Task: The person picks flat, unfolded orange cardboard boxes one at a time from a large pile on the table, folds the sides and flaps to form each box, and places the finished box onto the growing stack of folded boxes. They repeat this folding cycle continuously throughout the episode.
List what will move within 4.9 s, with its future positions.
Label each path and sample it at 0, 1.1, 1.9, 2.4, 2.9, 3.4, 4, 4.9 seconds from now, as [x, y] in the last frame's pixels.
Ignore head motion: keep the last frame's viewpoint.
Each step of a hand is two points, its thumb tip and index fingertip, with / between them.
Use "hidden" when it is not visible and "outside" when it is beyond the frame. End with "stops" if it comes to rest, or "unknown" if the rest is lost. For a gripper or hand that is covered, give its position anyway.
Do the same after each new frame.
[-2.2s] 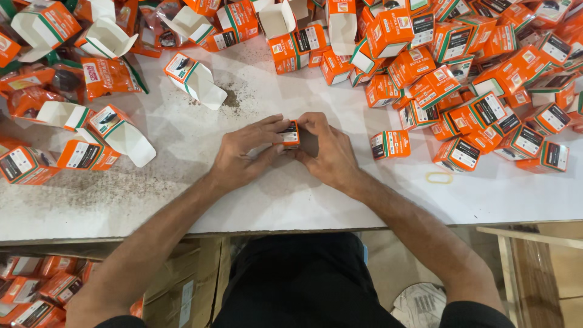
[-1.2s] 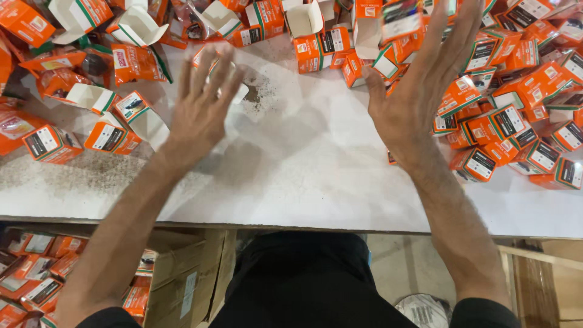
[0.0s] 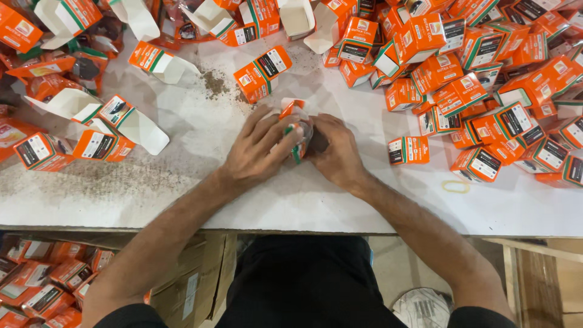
orange cardboard box: [262, 73] [262, 73] [262, 73] [262, 73] [276, 74] [303, 122] [306, 132] [302, 132]
orange plastic packet: hidden hidden hidden hidden hidden hidden [213, 79] [304, 131]
left hand: [291, 153]/[300, 136] [297, 125]/[286, 121] [300, 150]/[306, 129] [297, 156]/[308, 140] [277, 94]/[261, 66] [222, 37]/outside [228, 84]/[219, 65] [302, 123]/[299, 117]
right hand: [303, 153]/[303, 120] [305, 160]/[316, 111] [311, 153]/[317, 132] [304, 153]/[322, 130] [344, 95]/[433, 51] [298, 139]/[310, 107] [302, 154]/[313, 123] [304, 153]/[321, 117]

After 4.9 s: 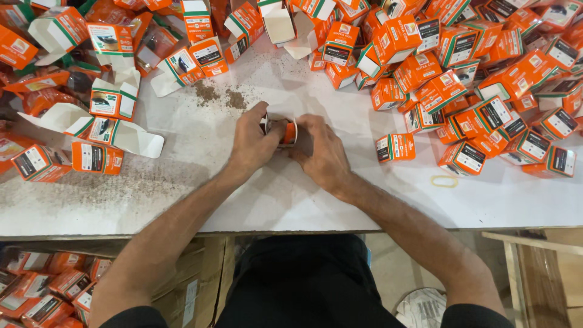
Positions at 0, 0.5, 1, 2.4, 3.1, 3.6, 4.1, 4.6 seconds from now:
orange cardboard box: hidden hidden hidden [283, 116] [284, 133] [288, 127] stops
orange plastic packet: hidden hidden hidden [165, 30] [260, 128] [290, 129] hidden hidden
left hand: [281, 123]/[279, 117] [279, 126]/[279, 125] [284, 147]/[286, 135] [165, 45]/[147, 13] [246, 159]/[247, 138] [285, 137]/[287, 122] [290, 118]/[279, 117] [284, 124]/[291, 105]
right hand: [285, 154]/[299, 116] [289, 152]/[289, 131] [290, 152]/[305, 125] [273, 136]/[290, 103] [287, 154]/[292, 120] [291, 152]/[298, 116] [295, 144]/[295, 112] [293, 145]/[298, 123]

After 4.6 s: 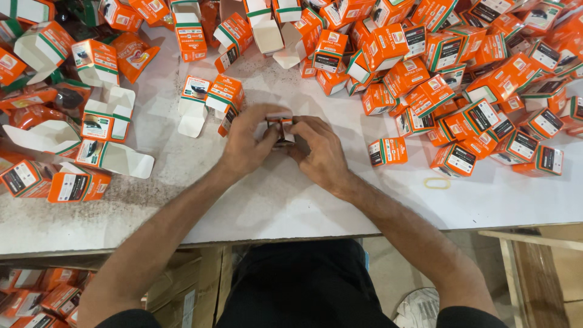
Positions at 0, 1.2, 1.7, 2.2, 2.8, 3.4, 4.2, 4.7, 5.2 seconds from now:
orange cardboard box: [224, 97] [232, 89] [272, 125] [280, 133] [280, 129] [274, 128] [275, 134] [277, 134] hidden
orange cardboard box: [194, 96] [194, 96] [194, 96] [194, 96] [194, 96] [194, 96] [194, 96] [194, 96] [262, 119]
orange plastic packet: [135, 56] [135, 56] [146, 54] [194, 97] [278, 128] [278, 126] hidden hidden hidden
left hand: [276, 131]/[283, 111] [240, 105]/[238, 73] [157, 63]/[137, 30] [199, 102]/[188, 87] [284, 137]/[279, 130] [277, 117]/[260, 115] [276, 149]/[277, 131] [272, 157]/[271, 145] [244, 127]/[254, 108]
right hand: [286, 151]/[290, 129] [283, 98]/[319, 38] [280, 144]/[276, 108] [278, 152]/[285, 125] [284, 146]/[283, 124] [280, 150]/[292, 113] [286, 149]/[295, 124] [284, 152]/[286, 116] [267, 137]/[287, 73]

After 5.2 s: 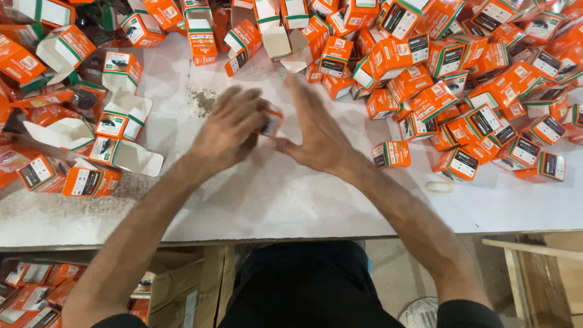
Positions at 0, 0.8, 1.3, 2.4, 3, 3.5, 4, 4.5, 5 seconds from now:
orange cardboard box: [269, 120] [271, 134] [277, 136] [269, 136] [272, 136] [276, 139] hidden hidden hidden
orange cardboard box: [274, 38] [274, 38] [274, 38] [274, 38] [274, 38] [274, 38] [274, 38] [290, 114] [291, 120]
orange plastic packet: hidden [196, 51] [247, 141] [268, 130] hidden hidden hidden hidden hidden
orange cardboard box: [91, 181] [91, 181] [91, 181] [91, 181] [91, 181] [91, 181] [91, 181] [91, 181] [53, 214]
left hand: [250, 128]/[262, 110] [212, 65]/[193, 26] [249, 154]/[248, 133] [267, 128]/[262, 127] [268, 132]/[274, 117] [275, 159]/[274, 146] [266, 77]/[267, 48] [208, 34]/[205, 32] [206, 84]/[204, 56]
right hand: [273, 138]/[294, 77] [276, 156]/[281, 117] [280, 162]/[281, 129] [277, 157]/[275, 127] [277, 157]/[286, 134] [278, 156]/[291, 124] [325, 76]/[394, 35] [282, 132]/[297, 96] [284, 137]/[297, 101]

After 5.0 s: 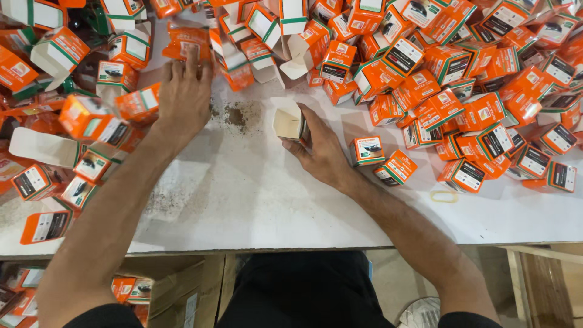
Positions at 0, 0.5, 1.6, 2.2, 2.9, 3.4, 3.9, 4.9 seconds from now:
orange cardboard box: [291, 124] [293, 127] [292, 135] [287, 136] [289, 139] [293, 140] hidden hidden
orange cardboard box: [234, 67] [234, 67] [234, 67] [234, 67] [234, 67] [234, 67] [274, 131] [282, 143]
orange plastic packet: hidden [241, 89] [288, 136] [285, 135] hidden hidden hidden hidden
orange plastic packet: [189, 43] [215, 54] [215, 54] [215, 54] [215, 54] [215, 54] [215, 54] [277, 132]
orange cardboard box: [47, 226] [44, 249] stops
left hand: [204, 87]/[202, 57] [231, 113]/[241, 93] [291, 139]/[277, 111] [280, 132]/[276, 113] [284, 154]/[291, 136] [292, 165]/[287, 153] [276, 132]/[281, 108] [276, 153]/[270, 153]
right hand: [284, 142]/[298, 105] [289, 148]/[298, 108] [294, 159]/[301, 128] [295, 158]/[294, 135] [294, 156]/[310, 131] [299, 159]/[309, 128] [293, 118]/[323, 50] [284, 155]/[286, 125]

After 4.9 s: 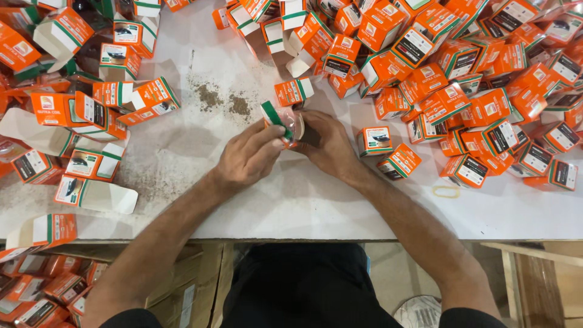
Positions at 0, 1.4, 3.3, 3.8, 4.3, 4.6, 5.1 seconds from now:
orange cardboard box: [293, 91] [293, 91] [311, 112] [309, 143] [307, 133] [299, 121] [241, 117]
left hand: [280, 144]/[275, 142] [269, 117]/[281, 116] [266, 96]/[262, 81] unknown
right hand: [288, 147]/[291, 116] [293, 145]/[290, 124] [302, 129]/[303, 107] [303, 159]/[307, 137] [301, 151]/[306, 127] [293, 141]/[298, 115] [243, 135]/[237, 101]

